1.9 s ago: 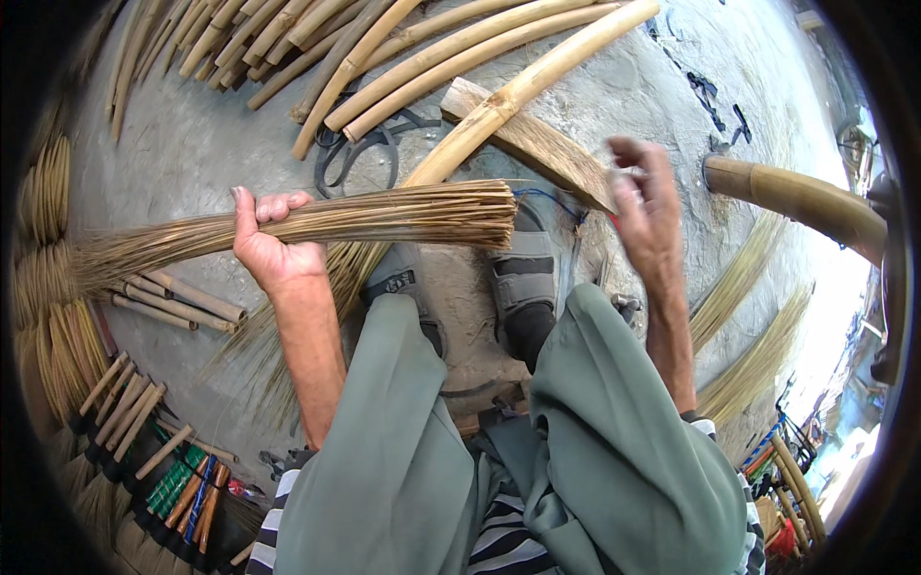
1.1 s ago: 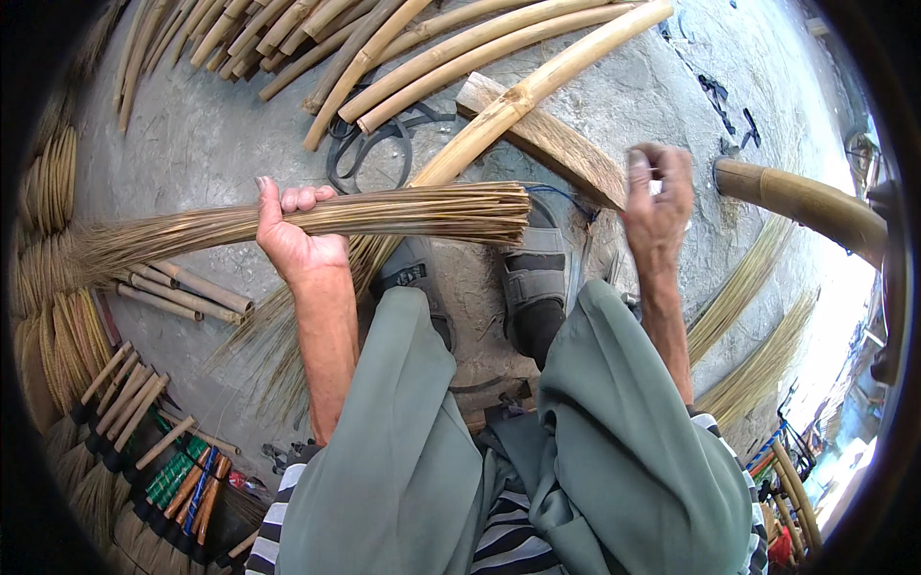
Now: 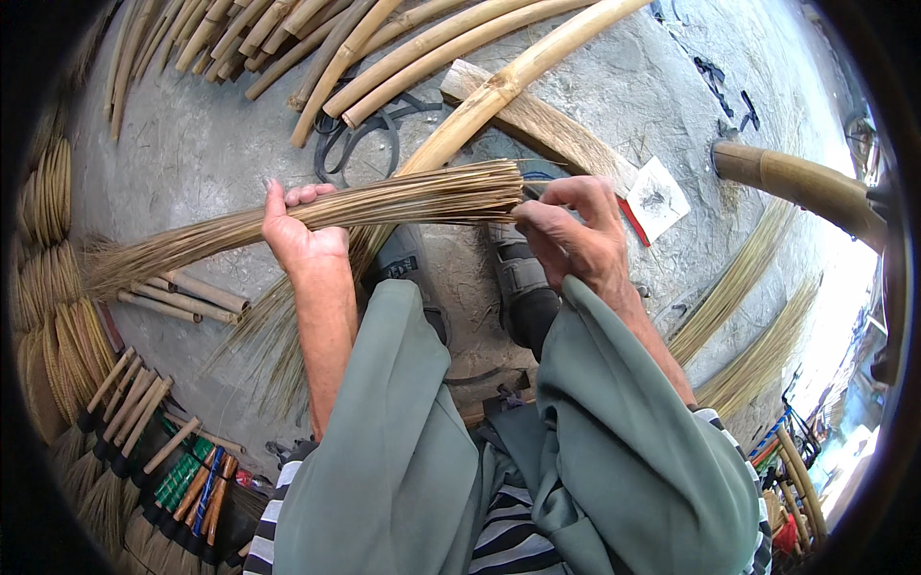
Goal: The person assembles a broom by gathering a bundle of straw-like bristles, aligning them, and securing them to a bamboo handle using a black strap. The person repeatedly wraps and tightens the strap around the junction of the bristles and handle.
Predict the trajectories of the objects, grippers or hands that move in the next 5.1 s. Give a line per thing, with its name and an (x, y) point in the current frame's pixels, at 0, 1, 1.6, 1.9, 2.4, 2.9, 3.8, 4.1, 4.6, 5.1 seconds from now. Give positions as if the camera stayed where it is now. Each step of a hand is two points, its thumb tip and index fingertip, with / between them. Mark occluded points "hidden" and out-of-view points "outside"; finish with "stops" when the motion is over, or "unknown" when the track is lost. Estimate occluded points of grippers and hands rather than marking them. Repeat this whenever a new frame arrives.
bundle of straw bristles: (324, 211) (326, 209) (335, 206) (340, 196) (364, 111) (361, 154) (321, 179) (316, 185) (332, 174) (322, 161)
machete with red handle: hidden hidden hidden hidden (610, 344) (603, 335) (627, 322) (666, 203) (624, 211) (612, 215)
left hand: (267, 180)/(282, 198) (269, 170)/(285, 194) (276, 160)/(292, 188) (283, 155)/(300, 179) (328, 70)/(348, 79) (329, 119)/(344, 115) (335, 136)/(345, 140) (335, 137)/(348, 142) (335, 128)/(350, 131) (354, 112)/(367, 116)
right hand: (532, 236)/(523, 214) (615, 186)/(601, 164) (576, 183)/(574, 189) (635, 178)/(625, 182) (624, 342)/(631, 341) (592, 375)/(613, 364) (618, 380)/(624, 375) (628, 307)/(634, 299) (616, 289)/(616, 286) (621, 255)/(626, 261)

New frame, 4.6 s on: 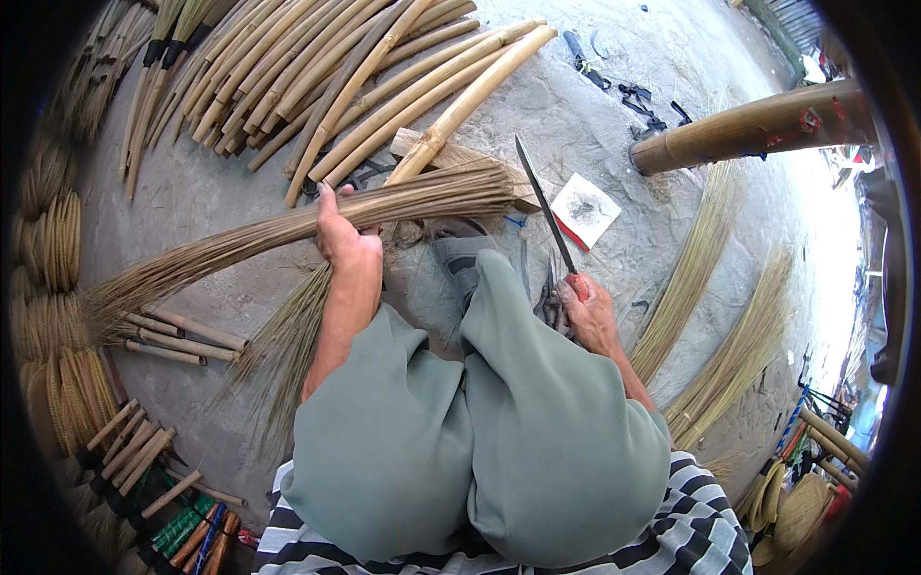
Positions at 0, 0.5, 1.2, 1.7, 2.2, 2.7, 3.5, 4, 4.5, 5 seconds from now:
bundle of straw bristles: (317, 220) (309, 210) (304, 216) (306, 204) (304, 207) (286, 212) (304, 230) (266, 210) (260, 212) (264, 223)
machete with red handle: (548, 218) (542, 227) (534, 237) (635, 172) (565, 220) hidden hidden hidden hidden hidden
left hand: (317, 184)/(328, 189) (330, 172)/(340, 176) (332, 177)/(340, 182) (332, 161)/(342, 166) (331, 169)/(343, 170) (250, 190)/(268, 196) (257, 207)/(271, 219) (267, 183)/(269, 182) (248, 176)/(250, 178) (246, 191)/(247, 189)
right hand: (556, 284)/(562, 287) (548, 250)/(558, 257) (541, 292)/(550, 303) (587, 253)/(582, 259) (560, 281)/(565, 297) (598, 374)/(604, 378) (452, 133)/(441, 128) (373, 261)/(365, 243) (359, 263)/(344, 237) (377, 273)/(361, 253)

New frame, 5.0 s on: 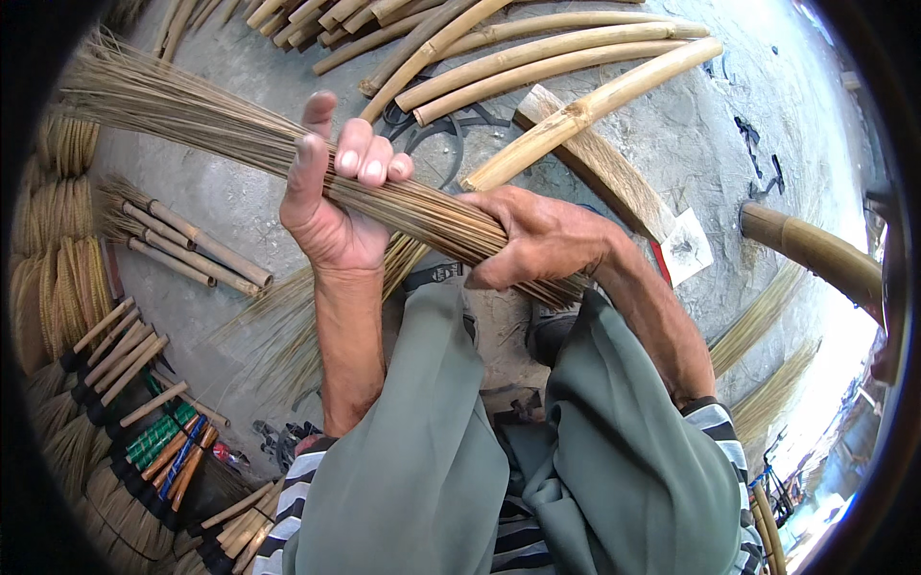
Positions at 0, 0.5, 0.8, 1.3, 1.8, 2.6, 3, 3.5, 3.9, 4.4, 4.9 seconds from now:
bundle of straw bristles: (338, 175) (330, 183) (333, 190) (325, 187) (325, 188) (324, 215) (311, 266) (392, 334) (399, 290) (401, 264) (400, 255)
left hand: (319, 124)/(320, 119) (255, 147)/(258, 174) (261, 151)/(265, 177) (242, 160)/(250, 192) (247, 172)/(255, 199) (295, 164)/(291, 181) (367, 239)/(353, 216) (459, 333)/(437, 248) (458, 276)/(436, 253) (445, 232)/(432, 208) (463, 221)/(441, 176)
right hand: (483, 281)/(460, 240) (638, 110)/(582, 90) (672, 118)/(606, 88) (601, 145)/(564, 138) (528, 189)/(528, 191) (522, 210)/(550, 114) (460, 276)/(454, 246) (468, 277)/(466, 263) (528, 202)/(518, 188) (517, 170)/(499, 153) (527, 170)/(509, 152)

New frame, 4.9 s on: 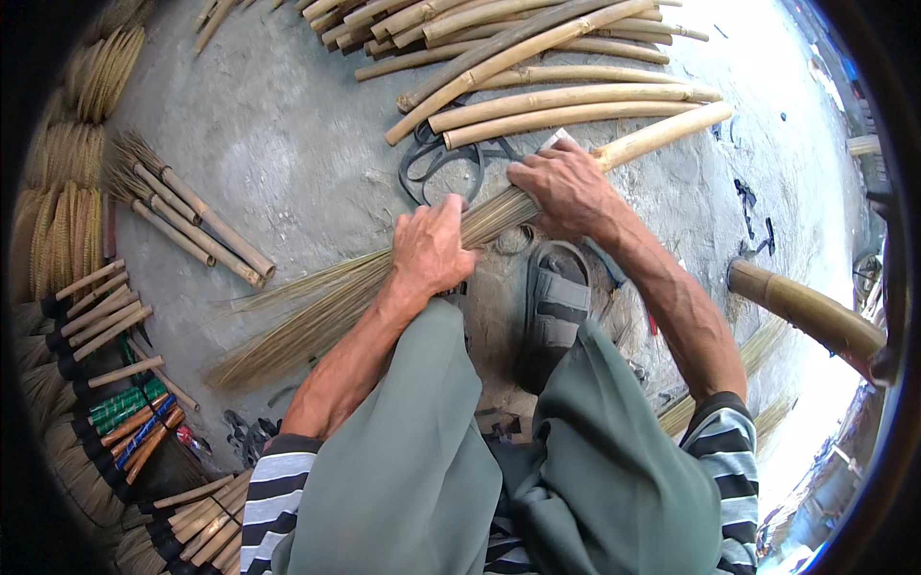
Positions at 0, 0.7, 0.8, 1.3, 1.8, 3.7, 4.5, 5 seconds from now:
bundle of straw bristles: (410, 266) (451, 279) (455, 276) (465, 270) (457, 267) (362, 329) (477, 294) (465, 281)
bamboo broom handle with bristles attached: (590, 162) (654, 198) (661, 196) (660, 191) (654, 191) (539, 278) (688, 240) (652, 225)
small black rubber loop strap: (512, 239) hidden hidden hidden hidden (713, 230) (631, 249) (600, 251)
left hand: (473, 244)/(460, 199) (509, 270)/(503, 217) (503, 267)/(501, 223) (499, 263)/(496, 224) (493, 266)/(488, 228) (392, 343)/(387, 307) (493, 312)/(501, 264) (481, 301)/(481, 251)
right hand: (540, 205)/(526, 186) (569, 238)/(566, 212) (563, 252)/(566, 203) (652, 155)/(612, 131) (715, 161)/(682, 129) (715, 230)/(713, 235) (647, 247)/(628, 227) (578, 260)/(586, 229)

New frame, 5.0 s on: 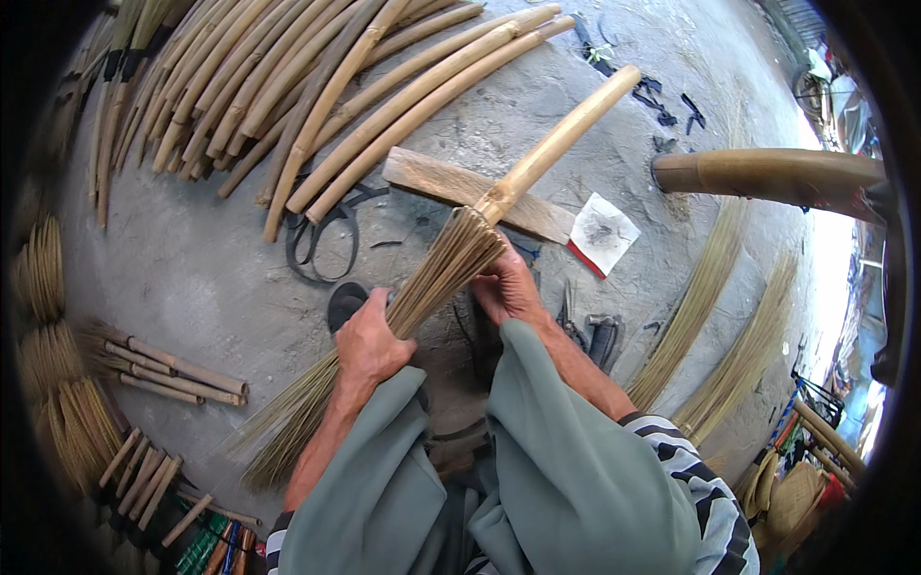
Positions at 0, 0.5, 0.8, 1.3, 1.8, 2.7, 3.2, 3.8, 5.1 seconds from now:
bundle of straw bristles: (386, 328) (381, 334) (381, 334) (375, 335) (375, 329) (370, 302) (388, 316) (355, 330) (368, 332)
bamboo broom handle with bristles attached: (492, 206) (501, 201) (508, 196) (495, 189) (501, 189) (446, 143) (475, 126) (484, 181) (485, 203)
small black rubber loop strap: (499, 233) (509, 223) (500, 194) (496, 211) (493, 226) (389, 277) (400, 276) (391, 290) (399, 301)
left hand: (407, 338)/(387, 294) (412, 328)/(396, 278) (409, 330)/(406, 273) (412, 321)/(403, 266) (402, 317)/(378, 267) (401, 301)/(395, 270) (411, 318)/(420, 280) (389, 313)/(369, 291) (394, 316)/(380, 279)
right hand: (476, 257)/(476, 220) (521, 227)/(514, 221) (517, 181)/(511, 191) (488, 217)/(507, 217) (514, 286)/(508, 260) (439, 319)/(408, 290) (423, 286)/(405, 236) (472, 345)/(433, 326) (432, 273)/(413, 256)

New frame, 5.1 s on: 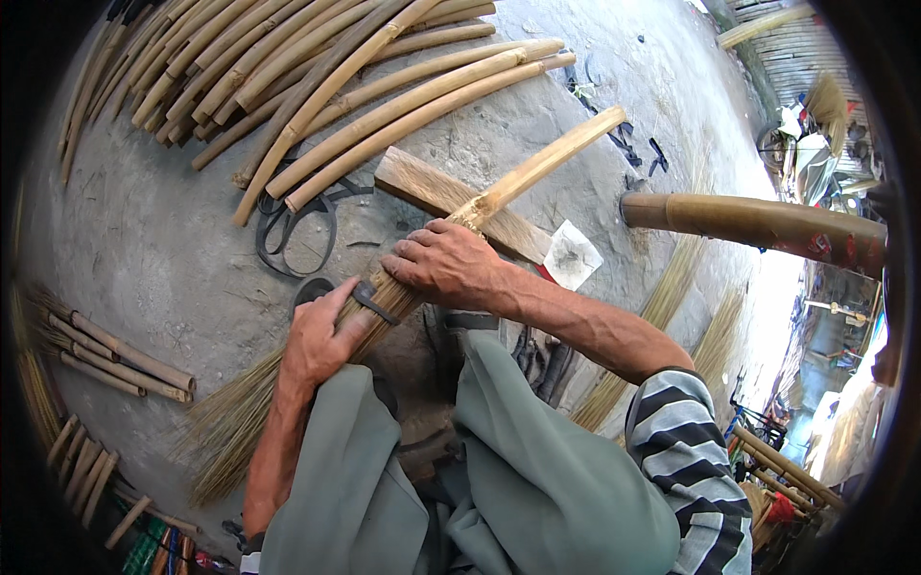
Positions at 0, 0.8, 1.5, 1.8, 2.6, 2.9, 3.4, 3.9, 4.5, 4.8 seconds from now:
bundle of straw bristles: (338, 333) (327, 340) (328, 338) (328, 338) (328, 342) (324, 345) (324, 341) (323, 348) (305, 341) (298, 372)
bamboo broom handle with bristles attached: (472, 216) (464, 222) (457, 220) (451, 222) (449, 220) (447, 219) (455, 213) (458, 214) (450, 200) (452, 235)
small black rubber loop strap: (374, 303) (360, 311) (352, 311) (352, 311) (355, 310) (352, 311) hidden hidden (351, 294) (345, 337)
left hand: (369, 319)/(355, 279) (366, 339)/(344, 289) (355, 340)/(334, 293) (354, 340)/(326, 294) (324, 317)/(325, 307) (314, 313)/(315, 313) (316, 307)/(320, 316) (320, 291)/(309, 298) (346, 333)/(319, 281) (342, 380)/(321, 335)
right hand: (410, 279)/(393, 259) (373, 300)/(391, 266) (357, 276)/(385, 267) (353, 270)/(379, 265) (356, 278)/(360, 270) (348, 273)/(361, 265) (350, 273)/(367, 265) (354, 298)/(355, 270) (373, 300)/(338, 262) (378, 340)/(363, 306)

